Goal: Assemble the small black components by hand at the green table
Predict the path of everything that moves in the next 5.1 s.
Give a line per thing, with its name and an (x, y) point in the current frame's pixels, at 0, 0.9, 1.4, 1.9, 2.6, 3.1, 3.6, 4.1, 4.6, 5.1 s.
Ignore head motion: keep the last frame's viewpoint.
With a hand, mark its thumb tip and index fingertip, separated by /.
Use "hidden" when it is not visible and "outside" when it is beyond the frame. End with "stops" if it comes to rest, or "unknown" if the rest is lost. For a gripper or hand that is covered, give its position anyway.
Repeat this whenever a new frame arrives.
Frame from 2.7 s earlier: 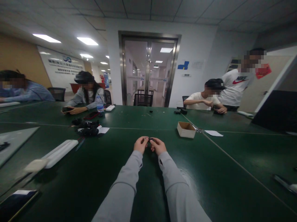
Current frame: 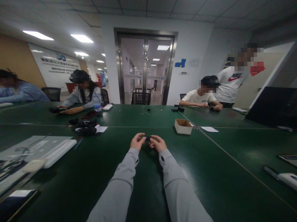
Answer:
left hand: (146, 138)/(145, 135) (144, 134)/(143, 143) (147, 139)/(145, 136) (145, 136)/(144, 137) (147, 138)/(145, 137) (146, 137)/(145, 137) (145, 137)/(144, 136) (146, 139)/(145, 136) (145, 138)/(143, 133) (146, 138)/(146, 135)

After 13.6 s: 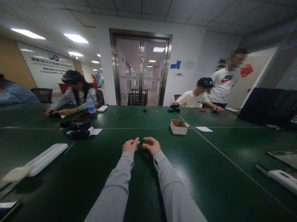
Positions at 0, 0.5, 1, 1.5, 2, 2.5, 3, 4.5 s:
left hand: (138, 138)/(137, 146) (137, 138)/(136, 148) (139, 138)/(138, 146) (143, 142)/(141, 138) (141, 139)/(140, 140) (143, 142)/(141, 139) (141, 141)/(140, 137) (140, 141)/(142, 140)
right hand: (142, 145)/(144, 139) (142, 146)/(144, 140) (143, 144)/(144, 140) (145, 139)/(146, 140) stops

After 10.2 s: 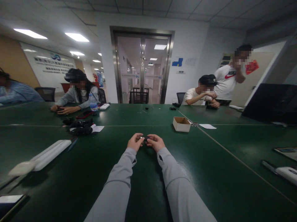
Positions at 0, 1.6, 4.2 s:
left hand: (144, 138)/(143, 135) (147, 148)/(146, 140) (143, 134)/(142, 133)
right hand: (147, 140)/(148, 136) (143, 145)/(147, 141) unknown

